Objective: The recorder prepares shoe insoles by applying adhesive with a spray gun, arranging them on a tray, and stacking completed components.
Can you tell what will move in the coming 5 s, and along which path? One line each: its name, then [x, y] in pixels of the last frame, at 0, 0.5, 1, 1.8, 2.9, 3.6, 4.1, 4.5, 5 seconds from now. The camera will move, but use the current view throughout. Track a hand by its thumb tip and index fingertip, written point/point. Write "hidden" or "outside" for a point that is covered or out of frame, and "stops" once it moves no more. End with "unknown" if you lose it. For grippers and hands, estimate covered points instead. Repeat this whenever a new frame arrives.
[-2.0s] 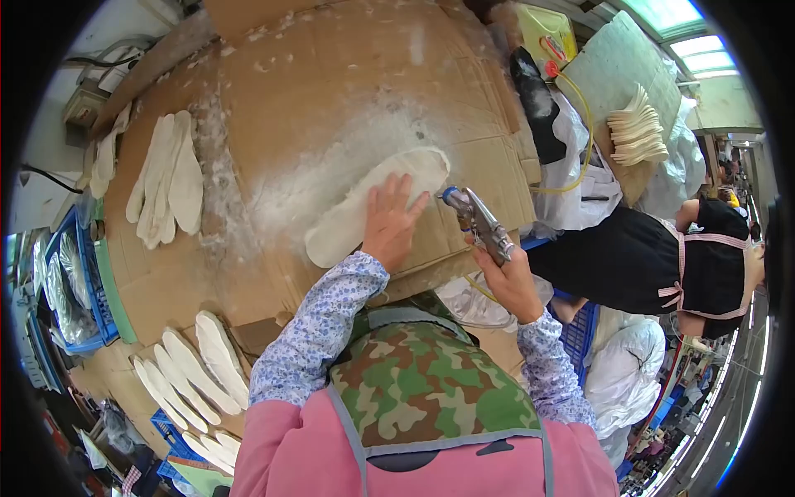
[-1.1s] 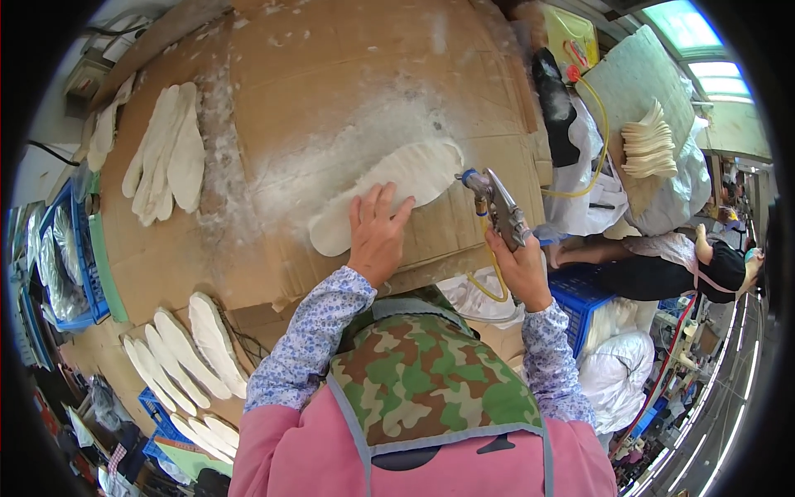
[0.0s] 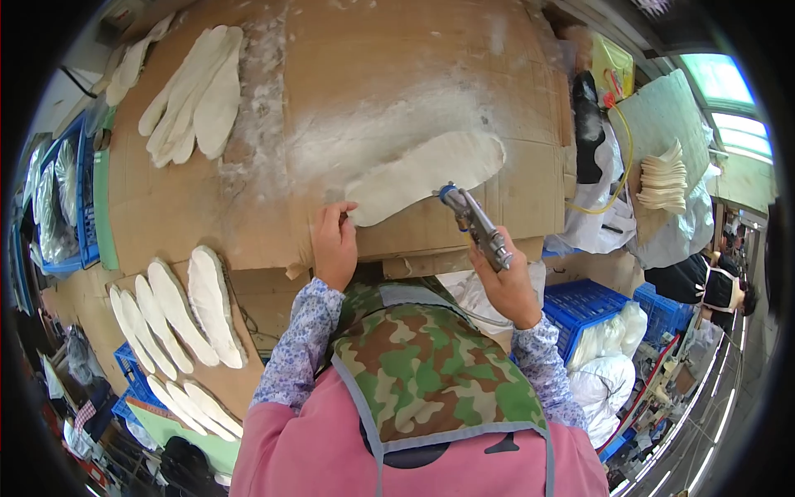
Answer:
metal spray gun: [476, 225] [411, 256] [435, 240] [486, 212] [435, 240] [575, 216] [533, 186] [443, 194] [383, 209]
white fleece insole: [426, 175] [419, 174] [421, 174] [429, 173] [426, 173] [420, 188] [190, 492] [196, 445] [261, 397]
left hand: [349, 224]/[352, 205] [346, 215]/[340, 199] [345, 213]/[338, 194] [344, 214]/[339, 193] [345, 212]/[337, 192] [400, 185]/[407, 161] [193, 431]/[170, 400] [212, 487]/[194, 470] [298, 440]/[287, 438]
right hand: [474, 254]/[479, 237] [423, 285]/[423, 263] [440, 270]/[445, 252] [484, 238]/[492, 225] [440, 269]/[446, 253] [557, 232]/[550, 217] [523, 223]/[517, 194] [443, 233]/[433, 203] [388, 244]/[379, 212]

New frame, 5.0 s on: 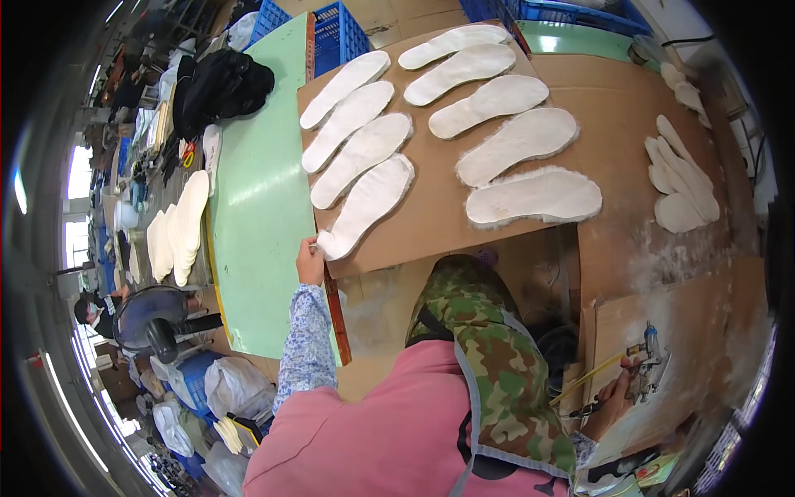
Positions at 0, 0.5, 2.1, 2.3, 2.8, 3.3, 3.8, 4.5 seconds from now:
metal spray gun: [645, 365] [642, 368] [626, 377] [628, 392] [607, 430] [577, 455] [606, 429] [616, 434]
white fleece insole: [368, 205] [370, 201] hidden hidden hidden hidden [502, 203] [502, 203]
white fleece insole: hidden hidden hidden hidden hidden [662, 403] [643, 366] [634, 351]
left hand: [318, 254]/[316, 238] [345, 235]/[323, 200] [698, 305]/[701, 303] [668, 413]/[672, 414] [708, 410]/[711, 412] [676, 346]/[687, 347] [617, 297]/[634, 296] [619, 385]/[643, 375]
right hand: [626, 372]/[636, 359] [623, 375]/[633, 364] [612, 383]/[624, 382] [613, 398]/[623, 400] [595, 428]/[602, 431] [566, 452]/[573, 455] [592, 430]/[604, 428] [604, 431]/[609, 428]

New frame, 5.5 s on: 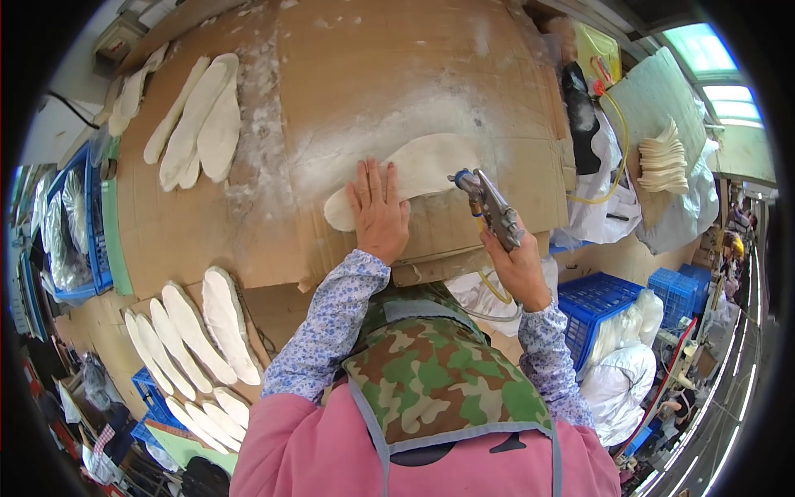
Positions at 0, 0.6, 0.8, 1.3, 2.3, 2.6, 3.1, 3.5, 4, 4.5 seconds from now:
metal spray gun: [492, 206] [461, 213] [435, 221] [391, 246] [446, 211] [476, 198] [514, 182] [571, 190] [460, 195] [394, 253]
white fleece insole: [405, 174] [390, 179] [387, 180] [384, 181] [391, 178] [398, 177] [412, 173] [362, 273] outside [287, 425]
left hand: [403, 204]/[386, 167] [360, 240]/[347, 205] [353, 250]/[340, 216] [350, 254]/[341, 224] [340, 232]/[336, 213] [333, 220]/[325, 195] [332, 210]/[333, 190] [317, 285]/[316, 230] [269, 492]/[242, 465] [320, 454]/[312, 446]
right hand: [487, 234]/[494, 223] [458, 241]/[464, 229] [440, 248]/[444, 234] [403, 272]/[404, 253] [447, 240]/[453, 224] [472, 225]/[479, 213] [506, 208]/[509, 200] [554, 221]/[550, 197] [470, 231]/[455, 205] [407, 282]/[395, 257]

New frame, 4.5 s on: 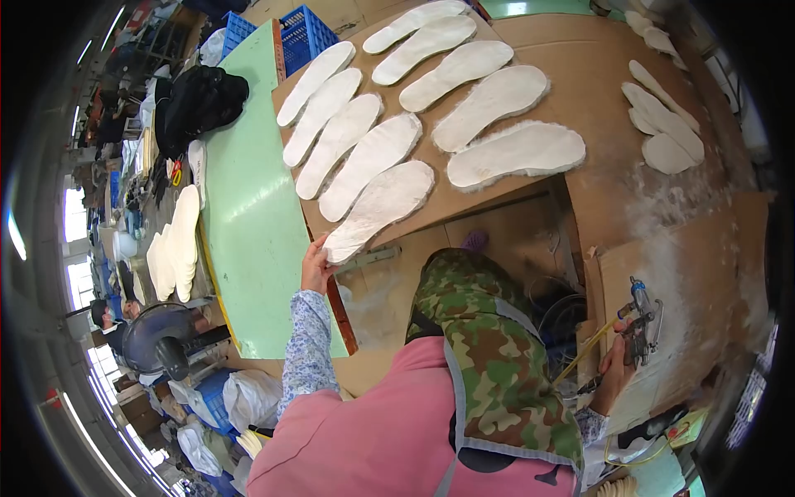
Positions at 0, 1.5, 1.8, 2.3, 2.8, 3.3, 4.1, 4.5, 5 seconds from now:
metal spray gun: [640, 323] [636, 368] [627, 383] [608, 419] [617, 409] [626, 405] [628, 403] [629, 399] [631, 394]
white fleece insole: [662, 118] [676, 121] [709, 161] [681, 353] [645, 332] [638, 318] stops
left hand: [322, 249]/[326, 236] [682, 139]/[685, 144] [709, 154]/[716, 164] [699, 294]/[702, 287] [637, 284]/[651, 288] [625, 355]/[650, 354] [625, 357]/[649, 350] [625, 353]/[652, 342] [626, 344]/[652, 330]
right hand: [622, 337]/[630, 322] [623, 366]/[631, 360] [613, 381]/[621, 376] [595, 417]/[602, 412] [604, 409]/[613, 406] [614, 404]/[619, 402] [618, 405]/[622, 407] [618, 401]/[623, 403] [619, 397]/[624, 399]

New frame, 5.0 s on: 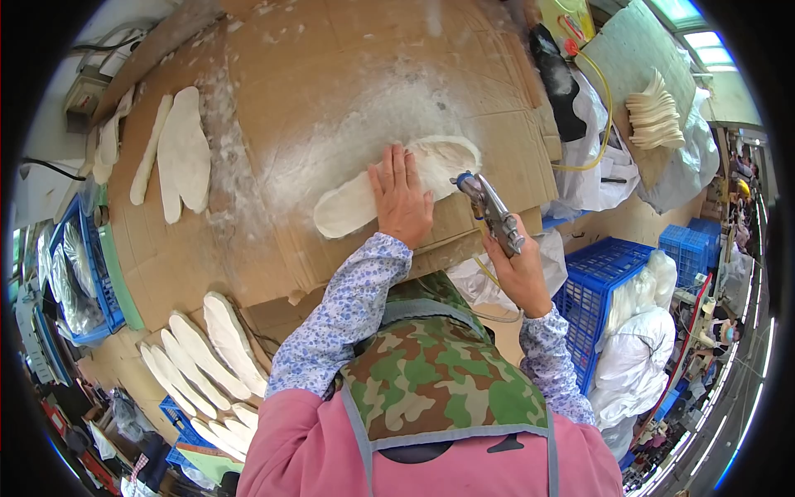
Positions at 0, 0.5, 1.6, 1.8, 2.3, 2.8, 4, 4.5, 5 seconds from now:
metal spray gun: [491, 211] [477, 216] [414, 237] [399, 244] [376, 259] [389, 256] [553, 198] [526, 174] [530, 123]
white fleece insole: [390, 185] [400, 181] [394, 182] [393, 183] [395, 183] [394, 183] [396, 174] [242, 424] [275, 490]
left hand: [428, 193]/[408, 154] [409, 200]/[389, 163] [358, 230]/[332, 200] [352, 236]/[324, 207] [343, 239]/[317, 212] [329, 239]/[305, 211] [324, 213]/[329, 176] [250, 457]/[215, 419] outside
right hand: [488, 239]/[496, 225] [476, 245]/[483, 229] [421, 266]/[425, 248] [409, 272]/[411, 254] [388, 285]/[389, 265] [401, 283]/[402, 262] [537, 225]/[535, 212] [521, 201]/[506, 175] [533, 151]/[526, 143]

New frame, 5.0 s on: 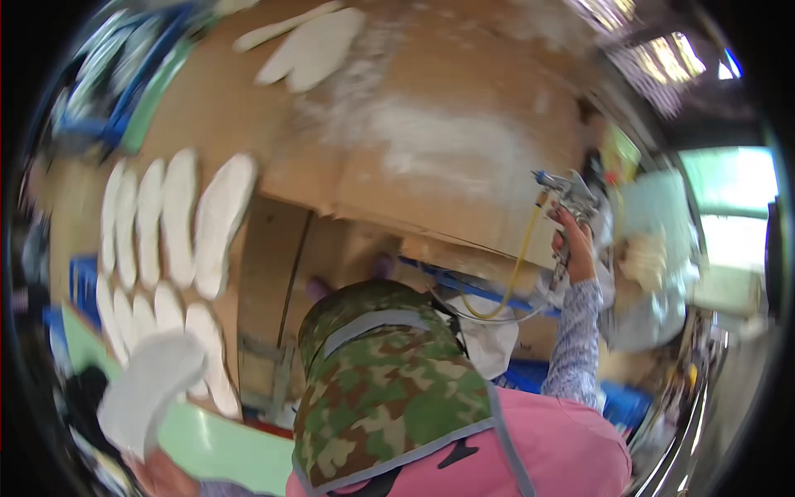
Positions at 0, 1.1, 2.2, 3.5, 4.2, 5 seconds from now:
metal spray gun: [570, 199] hidden hidden hidden hidden [545, 143]
white fleece insole: [149, 388] [138, 397] [175, 489] [192, 455] [161, 439] hidden
left hand: [130, 452]/[125, 423] [134, 484]/[107, 452] outside/[175, 488] [230, 484]/[225, 484] [209, 469]/[206, 472] [218, 183]/[221, 172]
right hand: [564, 216]/[560, 212] [569, 177]/[572, 169] [205, 371]/[217, 371] [155, 417]/[157, 416] [120, 413]/[122, 408] [250, 216]/[253, 214]

